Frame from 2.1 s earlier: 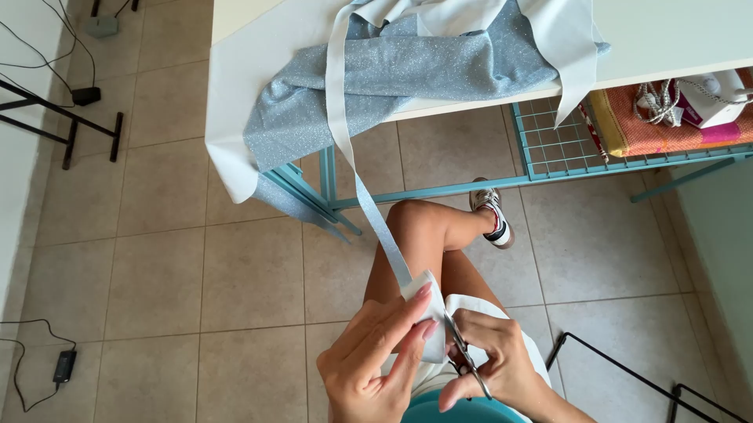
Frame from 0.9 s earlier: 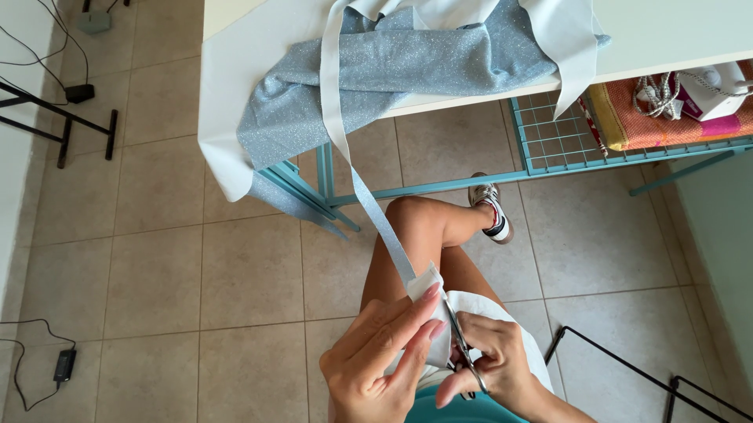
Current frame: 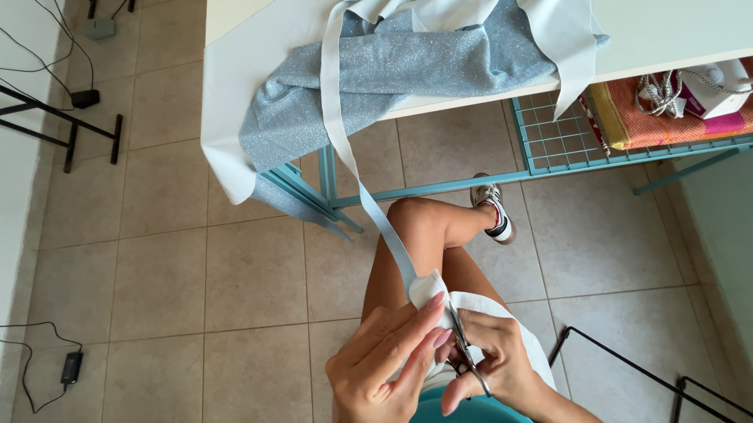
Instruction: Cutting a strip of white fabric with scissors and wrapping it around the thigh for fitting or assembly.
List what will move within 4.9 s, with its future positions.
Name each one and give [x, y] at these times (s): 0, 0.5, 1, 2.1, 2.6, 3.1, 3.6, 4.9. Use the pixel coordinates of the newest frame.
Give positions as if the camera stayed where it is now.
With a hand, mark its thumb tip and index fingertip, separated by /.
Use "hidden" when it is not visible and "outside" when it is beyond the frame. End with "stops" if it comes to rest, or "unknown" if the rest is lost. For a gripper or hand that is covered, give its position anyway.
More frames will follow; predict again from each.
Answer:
long white and blue fabric strip: [388, 235] [390, 236] [394, 234] [393, 235] [395, 235] [398, 233] [398, 236] [406, 235]
left hand: [436, 323]/[431, 304] [439, 326]/[435, 309] [434, 319]/[433, 302] [436, 324]/[437, 305] [445, 328]/[440, 306] [443, 330]/[440, 308] [443, 332]/[439, 309] [454, 326]/[453, 305]
right hand: [451, 405]/[446, 362] [444, 400]/[450, 363] [450, 405]/[451, 371] [457, 407]/[449, 362] [456, 402]/[456, 364] [459, 407]/[454, 362] [453, 402]/[460, 366] [468, 409]/[455, 362]

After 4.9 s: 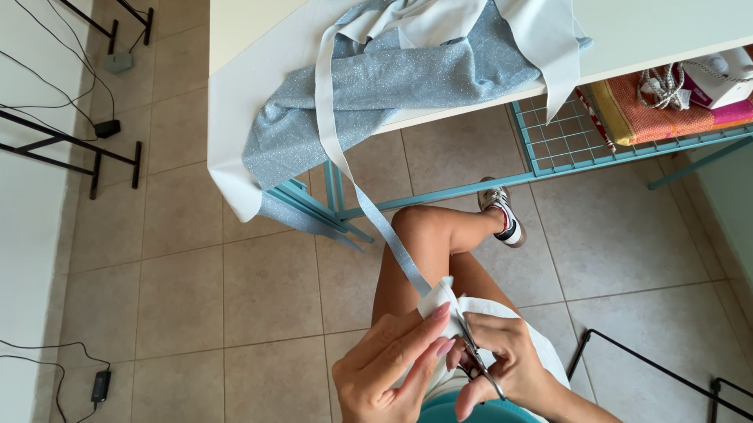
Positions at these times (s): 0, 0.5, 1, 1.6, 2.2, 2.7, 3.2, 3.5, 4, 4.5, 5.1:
right hand: [467, 414]/[456, 367] [457, 408]/[460, 374] [458, 417]/[452, 370] [455, 414]/[457, 379] [454, 408]/[459, 374] [455, 411]/[453, 370] [452, 409]/[456, 375] [460, 414]/[448, 371] [448, 405]/[455, 372] [462, 416]/[450, 372] [456, 409]/[460, 373]

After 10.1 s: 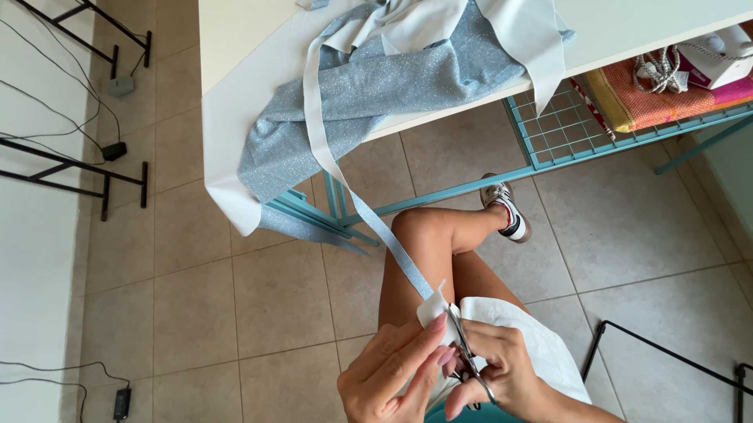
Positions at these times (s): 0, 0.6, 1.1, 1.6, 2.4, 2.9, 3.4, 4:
metal scissors: [465, 351] [463, 349] [458, 351] [454, 358] [475, 320] [474, 314] [483, 305] [429, 295]
long white and blue fabric strip: [398, 251] [395, 249] [393, 249] [392, 255] [389, 263] [391, 281] [408, 324] [394, 317]
left hand: [442, 340]/[435, 325] [437, 335]/[433, 318] [434, 337]/[425, 323] [427, 339]/[421, 325] [407, 325]/[421, 303] [331, 276]/[309, 242] [240, 276]/[208, 254] [342, 317]/[385, 344]
right hand: [453, 409]/[457, 376] [457, 411]/[449, 367] [441, 408]/[450, 375] [447, 420]/[441, 378] [432, 344]/[456, 332] [441, 346]/[462, 332] [458, 347]/[475, 326] [407, 331]/[422, 313]

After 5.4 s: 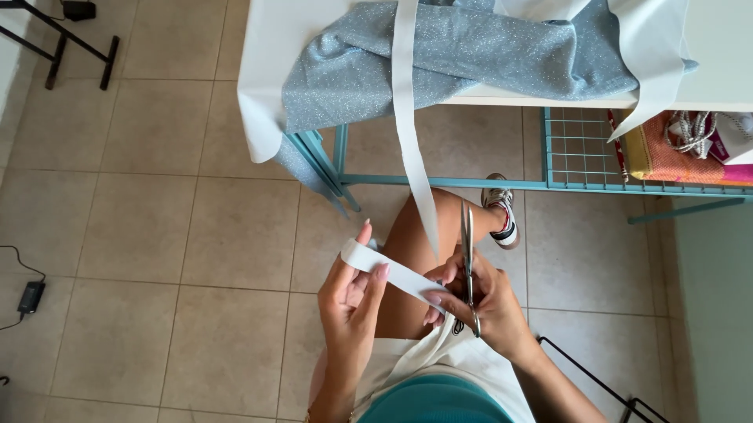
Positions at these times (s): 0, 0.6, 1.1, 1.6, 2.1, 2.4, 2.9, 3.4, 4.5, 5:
metal scissors: [468, 270] [466, 302] stops
long white and blue fabric strip: [400, 276] [391, 279] [383, 285] [373, 292] [369, 292] [369, 294] stops
left hand: [383, 269]/[368, 230] [423, 298]/[389, 236] [423, 309]/[387, 254] [417, 312]/[376, 271] [416, 312]/[376, 272] [416, 312]/[375, 275] [416, 311]/[376, 275] [411, 321]/[373, 283] [416, 317]/[373, 279] [418, 319]/[375, 285]
right hand: [429, 297]/[451, 285] [450, 347]/[451, 296] [454, 319]/[458, 278] [455, 327]/[461, 285] [453, 325]/[461, 286] [456, 326]/[465, 286] [461, 319]/[470, 285] [463, 322]/[467, 278] [467, 321]/[475, 278] [461, 316]/[473, 284]

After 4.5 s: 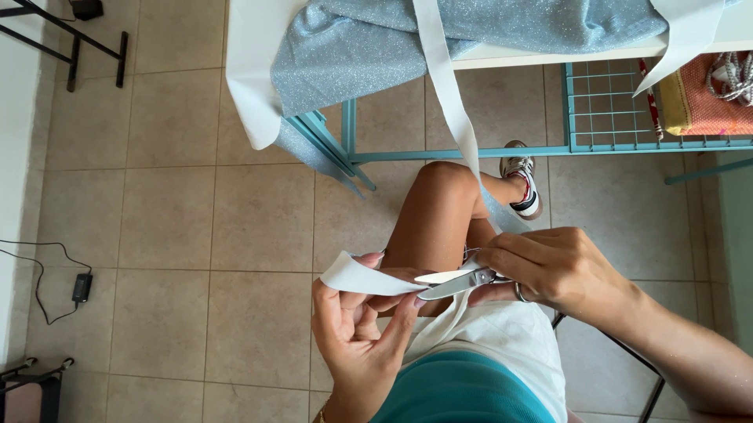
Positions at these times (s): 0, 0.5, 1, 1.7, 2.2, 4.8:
metal scissors: [473, 278] [469, 280] [470, 281] [469, 283] [660, 174] [593, 17]
long white and blue fabric strip: [365, 281] [365, 286] [363, 287] [369, 289] [341, 266] [374, 235]
left hand: [416, 301]/[369, 265] [419, 303]/[372, 270] [421, 306]/[368, 277] [438, 308]/[383, 273] [322, 281]/[260, 257] [400, 256]/[371, 236]
right hand: [472, 303]/[478, 258] [465, 298]/[476, 264] [464, 298]/[475, 264] [472, 297]/[478, 263] [564, 208]/[592, 201] [545, 39]/[539, 52]

